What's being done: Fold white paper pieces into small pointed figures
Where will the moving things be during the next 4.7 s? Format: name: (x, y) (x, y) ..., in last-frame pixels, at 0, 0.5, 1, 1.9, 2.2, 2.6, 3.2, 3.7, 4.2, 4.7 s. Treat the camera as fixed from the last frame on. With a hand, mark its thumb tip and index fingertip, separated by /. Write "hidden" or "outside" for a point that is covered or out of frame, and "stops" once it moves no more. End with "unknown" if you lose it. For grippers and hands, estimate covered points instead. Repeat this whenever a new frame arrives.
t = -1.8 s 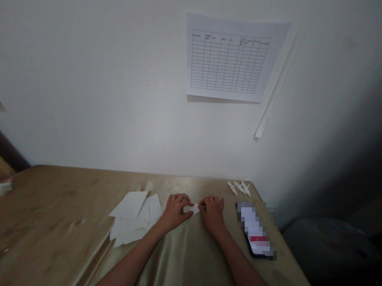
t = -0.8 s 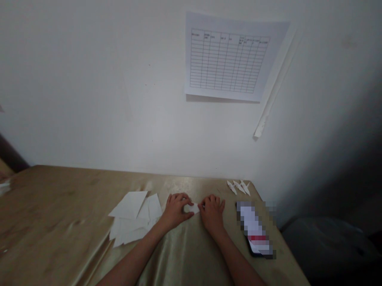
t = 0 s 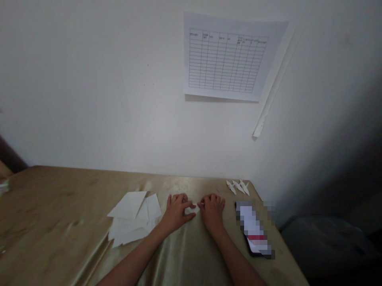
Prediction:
right hand: (200, 204)/(202, 202) (199, 207)/(203, 201) (206, 201)/(205, 199) (204, 206)/(205, 199) (199, 212)/(202, 200) (196, 215)/(201, 200) (202, 210)/(201, 200) (202, 209)/(203, 202) (209, 201)/(205, 198) (205, 203)/(204, 198)

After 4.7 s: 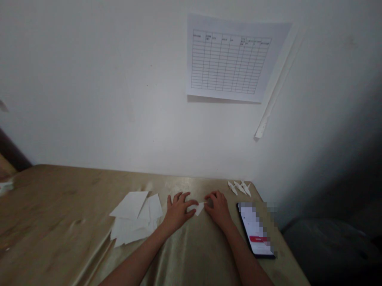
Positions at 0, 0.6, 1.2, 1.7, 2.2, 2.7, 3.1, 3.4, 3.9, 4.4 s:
right hand: (207, 204)/(206, 199) (199, 215)/(201, 202) (204, 206)/(204, 200) (209, 200)/(207, 198) (201, 208)/(198, 204) (204, 203)/(204, 203) (200, 205)/(199, 204) stops

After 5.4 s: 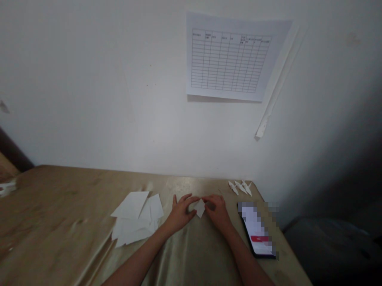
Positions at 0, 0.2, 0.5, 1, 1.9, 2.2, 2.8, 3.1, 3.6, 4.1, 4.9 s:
left hand: (193, 213)/(200, 200) (191, 213)/(200, 202) (190, 211)/(198, 205) (196, 212)/(199, 205) (197, 212)/(200, 201) (197, 210)/(200, 201) (199, 213)/(199, 200) (200, 213)/(199, 200) (200, 213)/(199, 199) (199, 213)/(200, 200) (193, 210)/(193, 211)
right hand: (207, 206)/(201, 199) (208, 208)/(201, 201) (208, 210)/(199, 205) (208, 210)/(201, 207) (209, 208)/(204, 205) (208, 208)/(204, 205) (206, 209)/(201, 203) (205, 209)/(201, 202) (207, 209)/(207, 210) (205, 209)/(203, 203) (204, 208)/(204, 205)

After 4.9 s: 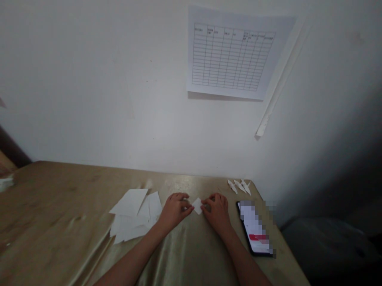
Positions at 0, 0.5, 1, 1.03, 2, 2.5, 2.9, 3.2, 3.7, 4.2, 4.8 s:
left hand: (192, 208)/(191, 209) (193, 210)/(198, 198) (194, 211)/(196, 202) (194, 211)/(195, 203) (198, 217)/(195, 204) (192, 213)/(194, 205) (191, 211)/(193, 206) (191, 211)/(193, 206) (192, 209)/(194, 199) (193, 213)/(193, 201) (192, 212)/(192, 203)

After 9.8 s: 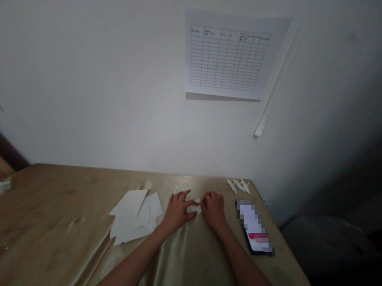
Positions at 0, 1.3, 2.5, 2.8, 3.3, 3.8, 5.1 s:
right hand: (203, 202)/(203, 201) (203, 201)/(202, 201) (202, 204)/(203, 200) (201, 208)/(203, 201) (198, 214)/(202, 201) (199, 211)/(203, 202) (203, 202)/(203, 200)

